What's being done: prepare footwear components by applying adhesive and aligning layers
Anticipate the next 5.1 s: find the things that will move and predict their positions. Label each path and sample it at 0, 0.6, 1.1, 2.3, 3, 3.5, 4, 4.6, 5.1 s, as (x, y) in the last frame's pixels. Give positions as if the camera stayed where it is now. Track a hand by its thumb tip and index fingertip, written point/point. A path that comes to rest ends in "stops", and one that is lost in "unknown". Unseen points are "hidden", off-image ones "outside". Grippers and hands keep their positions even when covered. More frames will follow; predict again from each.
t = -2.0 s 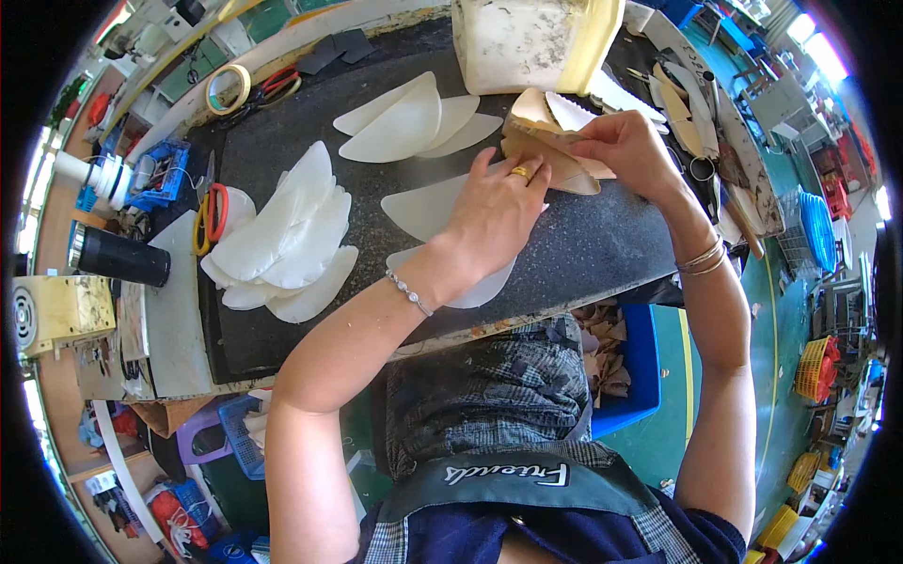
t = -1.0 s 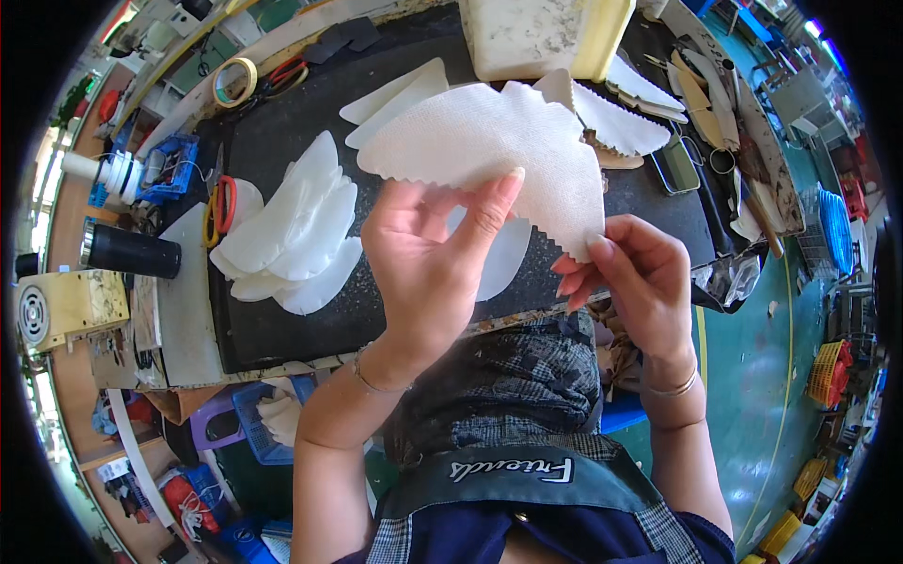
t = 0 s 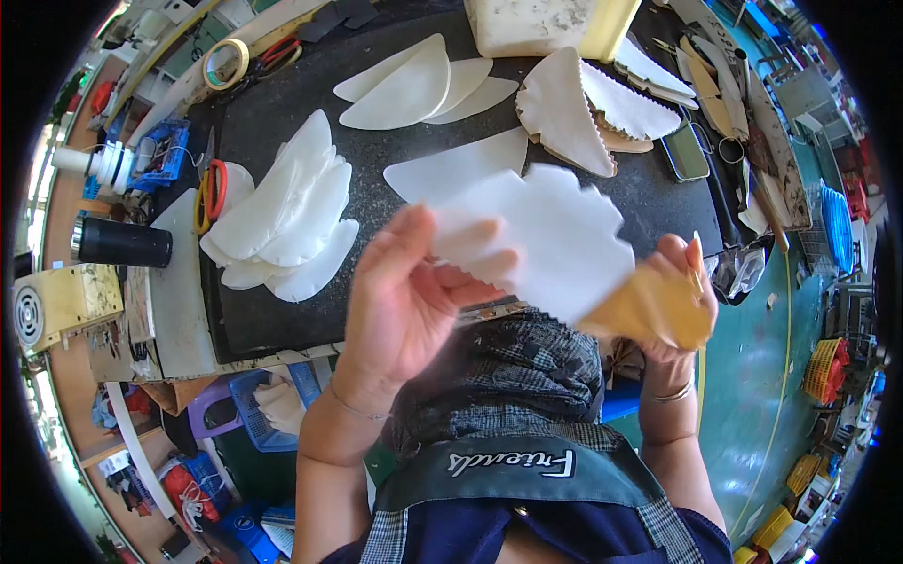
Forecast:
white serrated adhesive fabric piece: (543, 240) (489, 240) (473, 239) hidden hidden hidden hidden hidden hidden
white serrated adhesive fabric piece: (560, 110) (560, 110) (560, 110) (547, 104) (438, 214) (548, 340) (483, 229) (460, 263) (462, 262)
translucent half-moon stiffener: hidden hidden (473, 246) (456, 251) (470, 298) (470, 298) (470, 298) (463, 275) (459, 262)
tan backing paper: (652, 307) (576, 346) hidden hidden hidden hidden hidden hidden hidden
left hand: (407, 216)/(448, 200) (406, 268)/(417, 263) (421, 254)/(423, 226) (491, 353)/(481, 274) (469, 267)/(397, 201) (549, 419)/(542, 378) (350, 223)/(387, 208) (407, 268)/(396, 264) (419, 284)/(427, 252)
right hand: (695, 236)/(685, 284) (528, 212)/(547, 201) (531, 192)/(544, 175) (604, 167)/(598, 148) (561, 317)/(558, 315) (541, 398)/(570, 385) (627, 317)/(612, 307) (492, 231)/(515, 220) (528, 200)/(532, 156)

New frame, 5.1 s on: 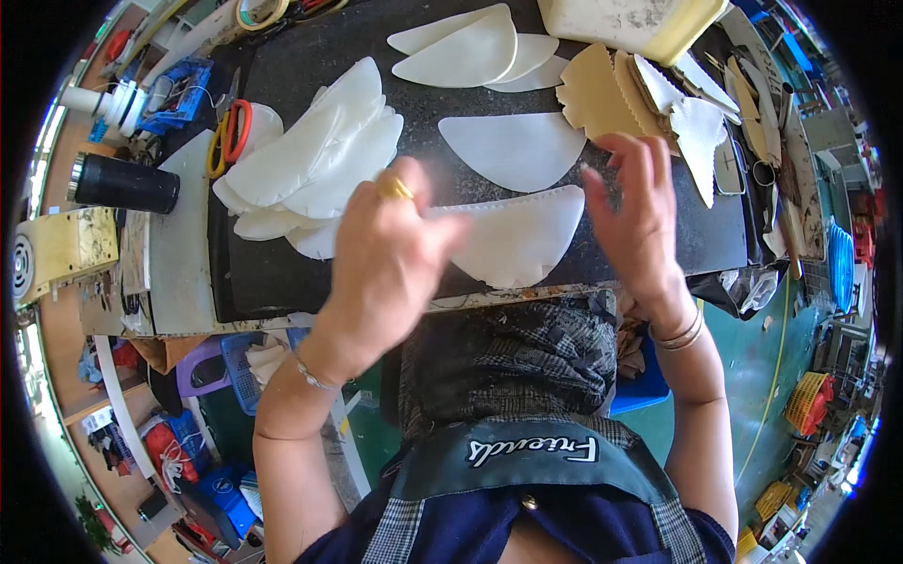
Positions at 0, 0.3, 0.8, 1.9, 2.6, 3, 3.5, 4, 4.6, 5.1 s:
white serrated adhesive fabric piece: (511, 237) (452, 183) (309, 141) hidden hidden hidden hidden hidden hidden hidden
white serrated adhesive fabric piece: hidden hidden (625, 94) (586, 157) (620, 252) (608, 264) (512, 242) (515, 242) hidden hidden
white serrated adhesive fabric piece: hidden hidden hidden (579, 123) (579, 123) (579, 123) (579, 123) (579, 123) (592, 100) (588, 123)
translucent half-moon stiffener: (511, 237) (453, 183) (309, 141) hidden hidden hidden hidden hidden hidden hidden
translucent half-moon stiffener: (514, 149) (514, 149) (509, 184) (545, 204) (545, 204) (545, 204) (527, 229) (515, 245) (454, 208) (454, 208)
tan backing paper: hidden hidden hidden hidden (668, 271) (645, 378) hidden hidden hidden hidden
left hand: (461, 254)/(478, 221) (425, 254)/(453, 218) (518, 301)/(509, 220) (595, 171)/(530, 68) (596, 249)/(606, 249) (580, 377)/(602, 360) (455, 257)/(439, 248) (472, 276)/(490, 228) (540, 353)/(536, 300) (615, 229)/(607, 197)
right hand: (585, 183)/(601, 139) (627, 168)/(629, 126) (643, 154)/(641, 129) (656, 252)/(646, 259) (692, 289)/(674, 279) (689, 352)/(613, 323) (548, 252)/(570, 246) (616, 208)/(636, 184) (652, 158)/(660, 160) (659, 257)/(647, 260)

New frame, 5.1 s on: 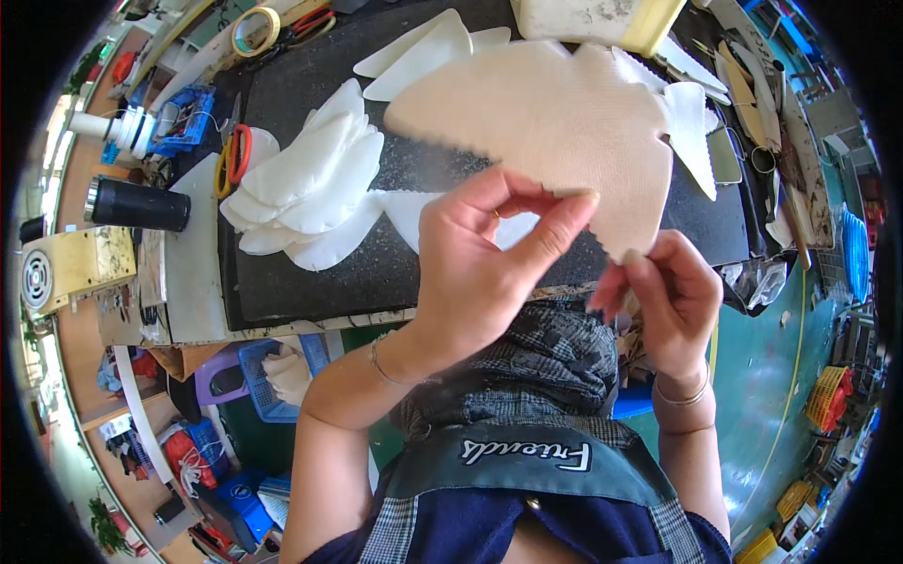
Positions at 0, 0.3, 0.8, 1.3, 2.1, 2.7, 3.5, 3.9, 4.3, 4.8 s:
white serrated adhesive fabric piece: (550, 124) (651, 181) (631, 272) (609, 244) (524, 185) (505, 220) (500, 287) hidden hidden hidden
white serrated adhesive fabric piece: hidden (559, 113) (559, 113) (559, 113) (559, 113) (559, 113) (548, 116) (648, 55) (645, 124) (501, 216)
translucent half-moon stiffener: (412, 216) (472, 213) (488, 200) (488, 200) (488, 200) (498, 250) (505, 287) hidden hidden hidden
translucent half-moon stiffener: (420, 59) (420, 59) (420, 59) (420, 59) (420, 59) (420, 59) (420, 59) (429, 52) (455, 75) (509, 214)
left hand: (578, 226)/(574, 195) (546, 299)/(539, 229) (577, 320)/(588, 290) (547, 296)/(574, 257) (381, 155)/(426, 153) (420, 251)/(429, 241) (487, 317)/(517, 285) (421, 115)/(425, 77) (419, 113)/(419, 107) (541, 307)/(572, 278)
right hand: (635, 253)/(623, 257) (729, 264)/(711, 281) (603, 313)/(597, 306) (585, 280)/(565, 278) (691, 290)/(673, 306) (530, 233)/(539, 200) (602, 169)/(602, 122) (690, 126)/(683, 108) (709, 173)/(706, 161) (626, 263)/(619, 277)

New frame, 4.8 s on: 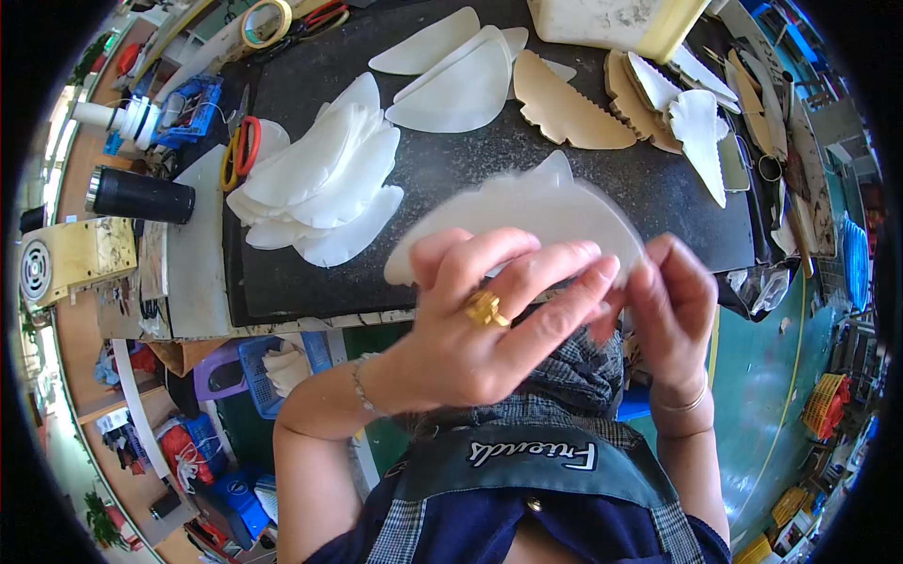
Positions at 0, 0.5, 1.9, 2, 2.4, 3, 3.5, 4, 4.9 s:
white serrated adhesive fabric piece: (529, 219) (624, 333) (654, 266) (652, 269) (607, 245) (605, 317) (518, 224) (538, 275) hidden
white serrated adhesive fabric piece: (564, 109) (564, 109) (564, 109) (564, 109) (564, 109) (564, 109) (564, 109) (560, 88) (580, 108)
translucent half-moon stiffener: (553, 169) (553, 169) (553, 169) (553, 169) (553, 169) (553, 169) (517, 231) (540, 275) (526, 248)
left hand: (558, 310)/(592, 281) (597, 396)/(602, 355) (589, 295)/(612, 261) (598, 297)/(611, 261) (491, 198)/(538, 208) (534, 409)/(555, 398) (465, 244)/(467, 227) (515, 295)/(533, 267) (544, 362)/(573, 268)
right hand: (642, 267)/(634, 280) (592, 371)/(615, 368) (610, 293)/(592, 283) (601, 299)/(597, 281) (716, 289)/(702, 295) (623, 311)/(615, 277) (547, 222)/(576, 213) (606, 143)/(604, 120) (626, 162)/(624, 142)

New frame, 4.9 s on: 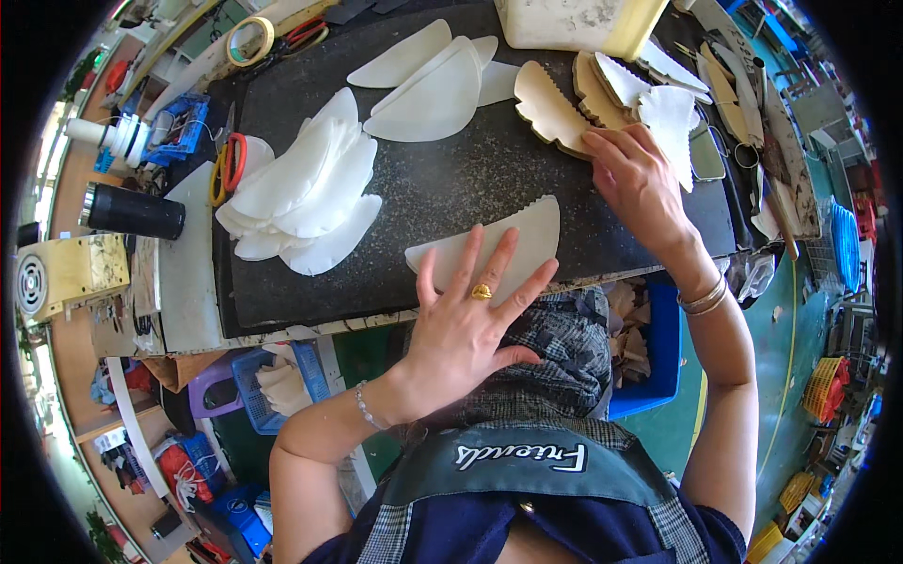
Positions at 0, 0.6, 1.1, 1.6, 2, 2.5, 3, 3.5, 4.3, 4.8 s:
white serrated adhesive fabric piece: (550, 110) (547, 114) (656, 264) (598, 278) (562, 203) (563, 336) (493, 264) (326, 161) (282, 172) (282, 172)
white serrated adhesive fabric piece: hidden hidden (547, 109) (547, 109) (547, 109) (547, 109) (547, 109) (545, 103) (603, 97) (640, 60)
translucent half-moon stiffener: (501, 247) (514, 265) (514, 265) (514, 265) (514, 265) (514, 265) (496, 266) (326, 161) hidden hidden
translucent half-moon stiffener: (430, 99) (430, 99) (430, 99) (430, 99) (430, 99) (430, 99) (430, 99) (430, 99) (448, 91) (461, 142)
translucent half-moon stiffener: hidden hidden hidden hidden hidden hidden hidden hidden (451, 100) (471, 118)
left hand: (528, 359)/(549, 264) (591, 187)/(582, 169) (593, 298)/(606, 238) (577, 326)/(567, 299) (390, 162)/(454, 157) (475, 379)/(500, 364) (447, 264)/(453, 249) (328, 205)/(330, 158) (420, 136)/(410, 131) (426, 171)/(431, 164)
right hand: (599, 158)/(595, 139) (620, 177)/(616, 189) (634, 298)/(645, 310) (589, 320)/(598, 323) (696, 264)/(687, 301) (584, 296)/(582, 268) (538, 232)/(540, 195) (593, 150)/(588, 119) (639, 138)/(647, 133) (661, 126)/(649, 113)

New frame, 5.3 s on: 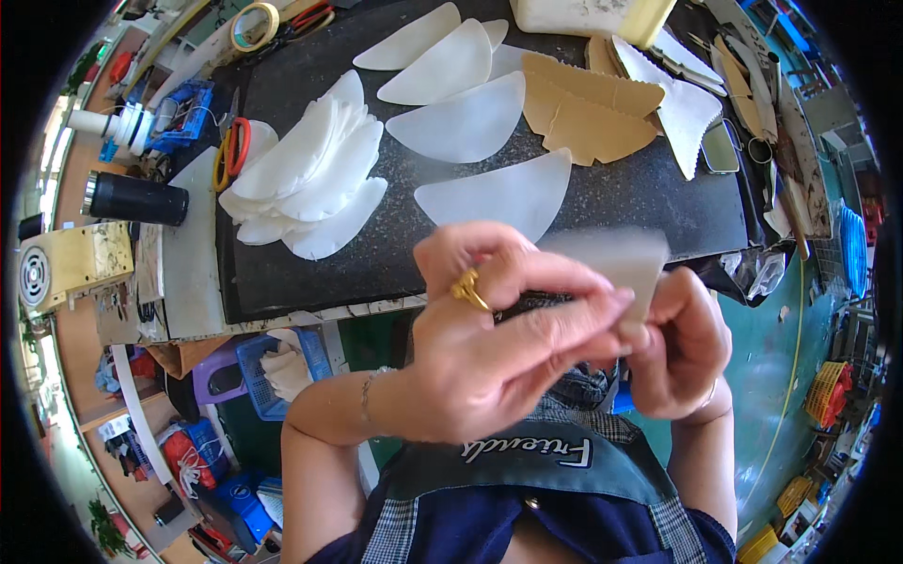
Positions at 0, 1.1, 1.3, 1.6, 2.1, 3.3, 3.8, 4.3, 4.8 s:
white serrated adhesive fabric piece: (614, 265) (607, 271) (595, 291) (502, 195) (511, 203) hidden hidden hidden hidden
white serrated adhesive fabric piece: (586, 130) (586, 130) (586, 130) (586, 130) (586, 130) (592, 311) (561, 314) (578, 255) (560, 254)
translucent half-moon stiffener: (501, 195) (501, 195) (501, 195) (501, 195) (505, 203) (463, 201) stops
left hand: (579, 341)/(607, 296) (500, 298)/(537, 286) (523, 392)/(550, 385) (449, 203)/(444, 203) (473, 234)/(491, 192) (590, 387)/(613, 330) (562, 319)/(566, 293) (540, 278)/(561, 248) (533, 245)/(543, 238)
right hand: (605, 325)/(622, 318) (659, 341)/(610, 315) (625, 277)/(596, 244) (528, 194)/(538, 174) (612, 162)/(619, 135) (599, 354)/(628, 357) (580, 308)/(580, 325) (577, 277)/(553, 278) (580, 297)/(577, 289)

